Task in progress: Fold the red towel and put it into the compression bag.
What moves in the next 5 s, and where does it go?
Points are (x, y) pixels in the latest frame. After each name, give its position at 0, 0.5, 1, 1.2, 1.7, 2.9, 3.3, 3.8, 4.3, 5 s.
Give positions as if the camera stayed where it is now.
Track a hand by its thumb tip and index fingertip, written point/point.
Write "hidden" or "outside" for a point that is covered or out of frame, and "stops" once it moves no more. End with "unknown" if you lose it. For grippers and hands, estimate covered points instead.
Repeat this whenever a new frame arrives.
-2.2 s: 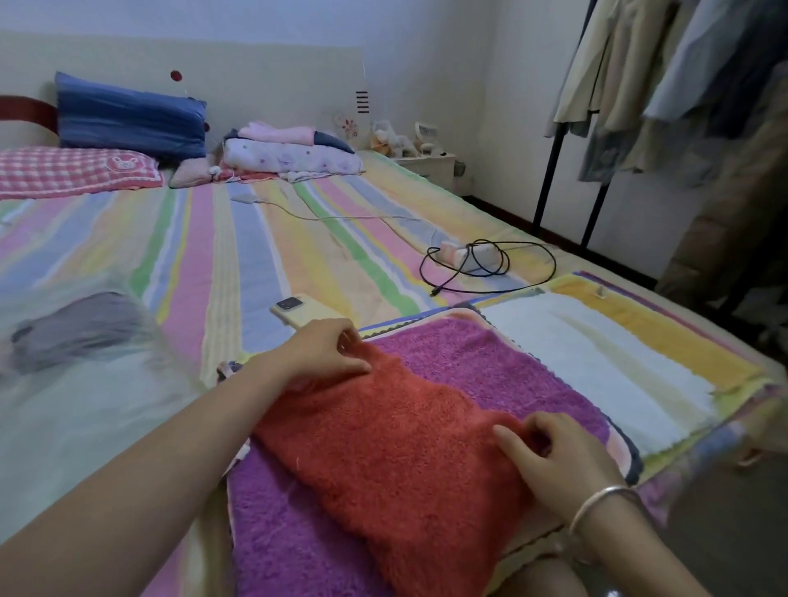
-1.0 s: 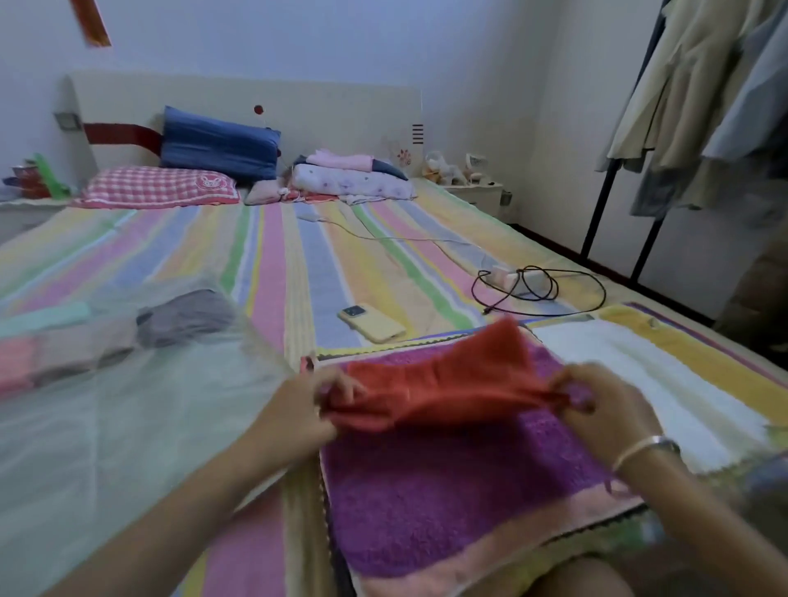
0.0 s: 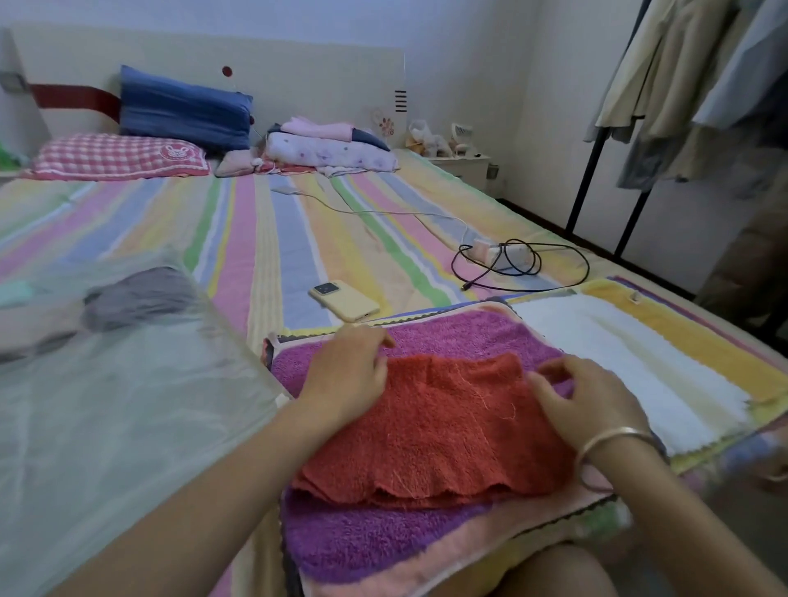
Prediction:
red towel: (437, 431) (430, 422) (445, 415) (407, 414) (374, 419) (360, 414) (361, 440) (382, 443) (363, 435) (309, 431)
left hand: (382, 353)/(394, 340) (347, 347)/(339, 347) (472, 432)/(441, 368) (367, 364)/(386, 346) (359, 412)/(325, 351) (312, 498)/(356, 438) (326, 506)/(339, 440) (339, 399)/(324, 439) (346, 382)/(326, 405) (167, 531)/(161, 462)
right hand: (526, 372)/(534, 374) (498, 345)/(507, 346) (474, 380)/(474, 318) (396, 349)/(393, 287) (411, 390)/(394, 381) (425, 506)/(380, 440) (407, 430)/(405, 444) (427, 403)/(428, 409) (364, 418)/(390, 396) (329, 451)/(337, 404)

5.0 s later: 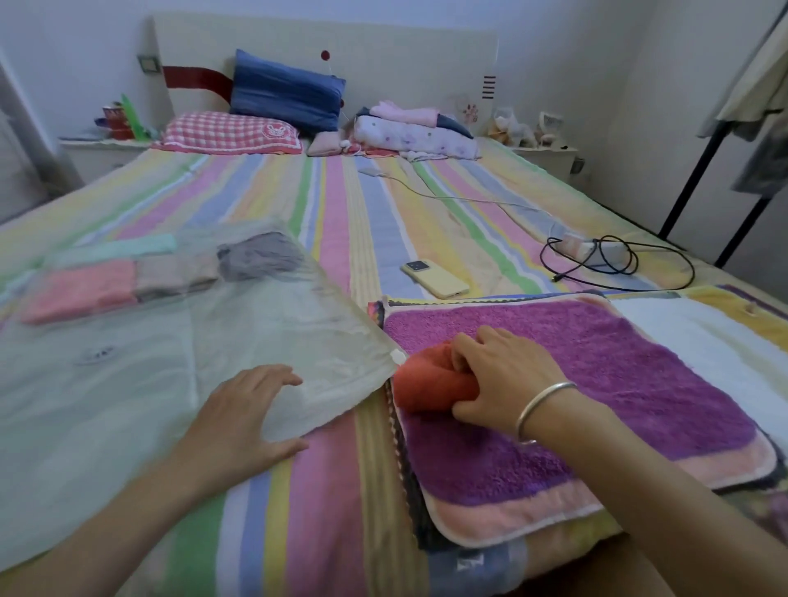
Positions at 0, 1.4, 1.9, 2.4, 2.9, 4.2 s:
red towel: (431, 379) (134, 271) (141, 232) (151, 217) (168, 231) (167, 228)
clear plastic compression bag: (185, 357) (186, 352) (217, 329) (190, 315) (185, 308) (181, 303)
left hand: (309, 440)/(299, 388) (100, 237)/(110, 236) (134, 201)/(133, 194) (139, 232)/(140, 223) (151, 249)/(150, 239) (168, 251)/(173, 249)
right hand: (447, 399)/(457, 360) (185, 294)/(202, 269) (206, 280)/(201, 256) (194, 235)/(190, 224) (195, 234)/(204, 225) (167, 249)/(175, 235)

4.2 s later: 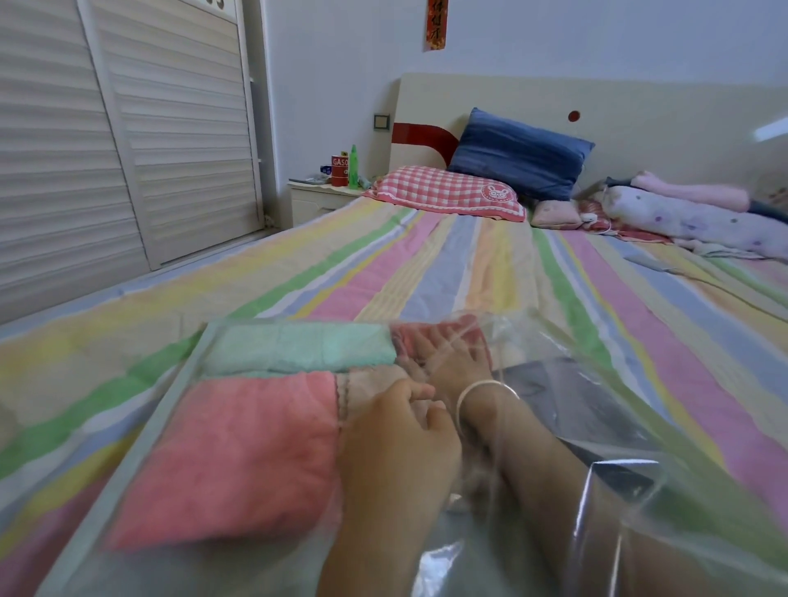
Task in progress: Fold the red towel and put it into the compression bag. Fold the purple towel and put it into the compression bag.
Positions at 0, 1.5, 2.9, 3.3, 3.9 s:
red towel: (437, 340) outside stops

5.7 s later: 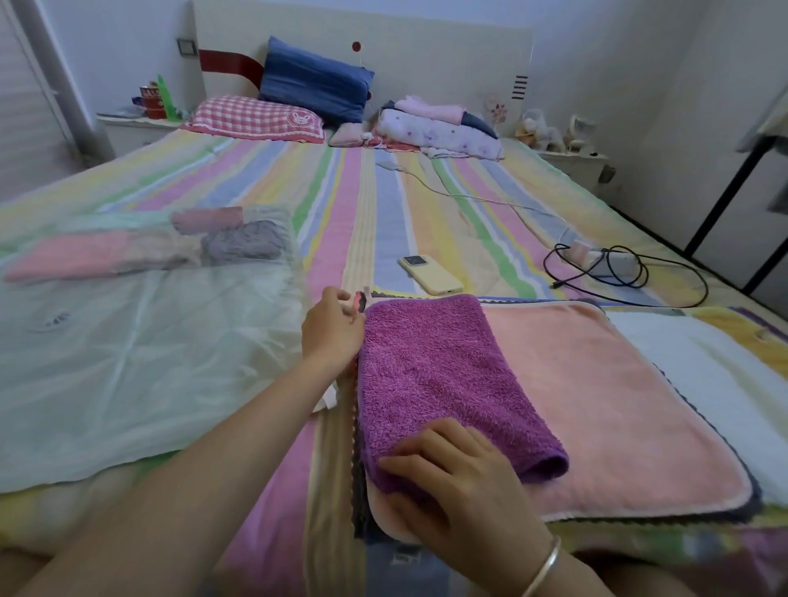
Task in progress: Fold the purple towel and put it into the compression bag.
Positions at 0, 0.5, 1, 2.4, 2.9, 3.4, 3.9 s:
purple towel: (443, 382) (438, 388) (440, 389) (441, 395) (424, 395) (374, 370) (387, 395)
left hand: (358, 311)/(346, 300) (444, 498)/(461, 422) (377, 474)/(414, 433) (381, 347)/(379, 314) (400, 363)/(415, 337) (325, 358)/(343, 361) (353, 387)/(348, 362)
right hand: (392, 476)/(386, 461) (545, 501)/(503, 433) (546, 484)/(517, 431) (482, 353)/(513, 379) (424, 356)/(442, 336) (331, 386)/(339, 369) (382, 385)/(430, 370)

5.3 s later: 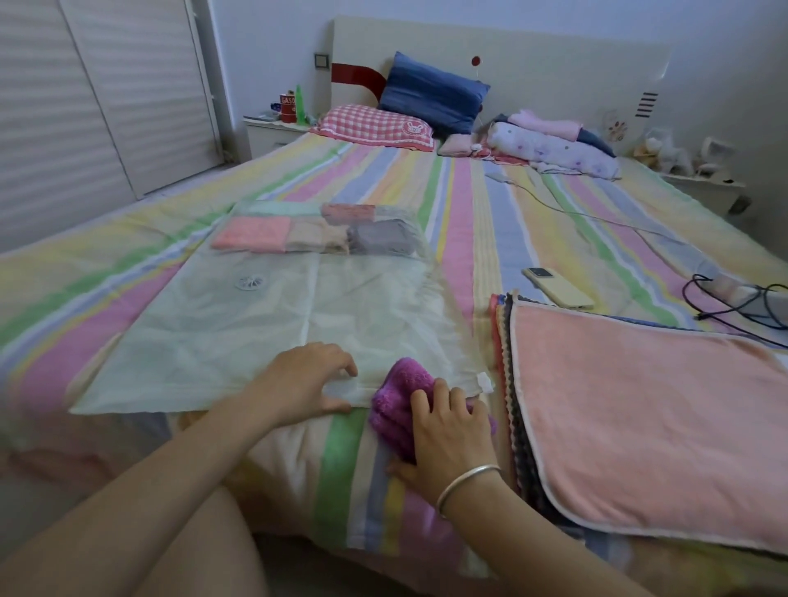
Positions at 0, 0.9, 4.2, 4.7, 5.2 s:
purple towel: (404, 404) (384, 414) hidden hidden (385, 214)
clear plastic compression bag: (302, 302) (305, 298) (334, 280) stops
left hand: (355, 402)/(357, 369) (349, 333)/(351, 334) (338, 210)/(347, 203) (346, 211)/(353, 209) (347, 214)/(355, 210)
right hand: (390, 476)/(424, 419) (397, 451)/(402, 413) unknown

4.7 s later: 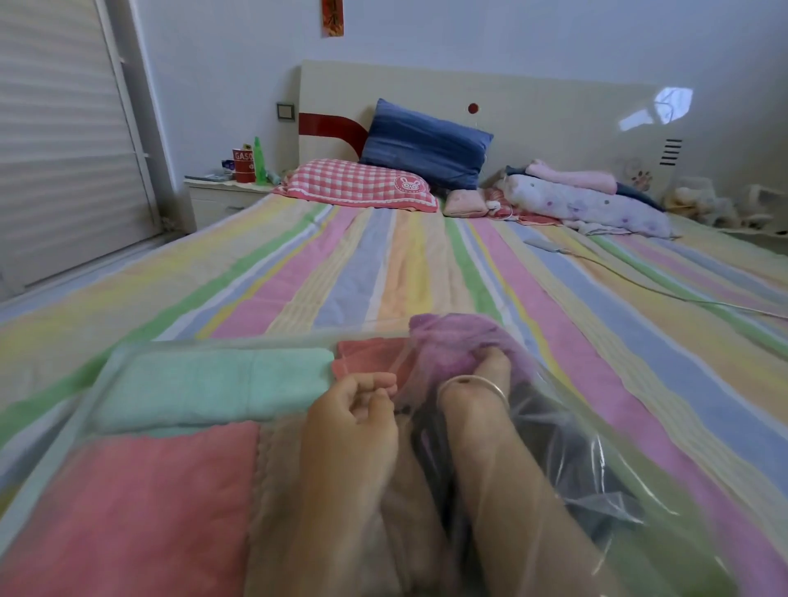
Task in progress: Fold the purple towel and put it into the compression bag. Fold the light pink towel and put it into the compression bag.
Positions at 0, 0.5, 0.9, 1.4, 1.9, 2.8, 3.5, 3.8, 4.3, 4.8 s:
purple towel: hidden (437, 346) (412, 347) (445, 361) (444, 362) (423, 346) (449, 363) (467, 371) stops
clear plastic compression bag: (357, 529) (352, 532) (348, 541) (360, 538) (371, 537) (354, 529) outside outside hidden hidden
left hand: (381, 389)/(403, 385) (383, 395)/(406, 387) (384, 389)/(406, 383) (386, 399)/(408, 388) (393, 394)/(414, 386) (388, 396)/(409, 390) (403, 413)/(415, 409) (426, 571)/(419, 532) unknown

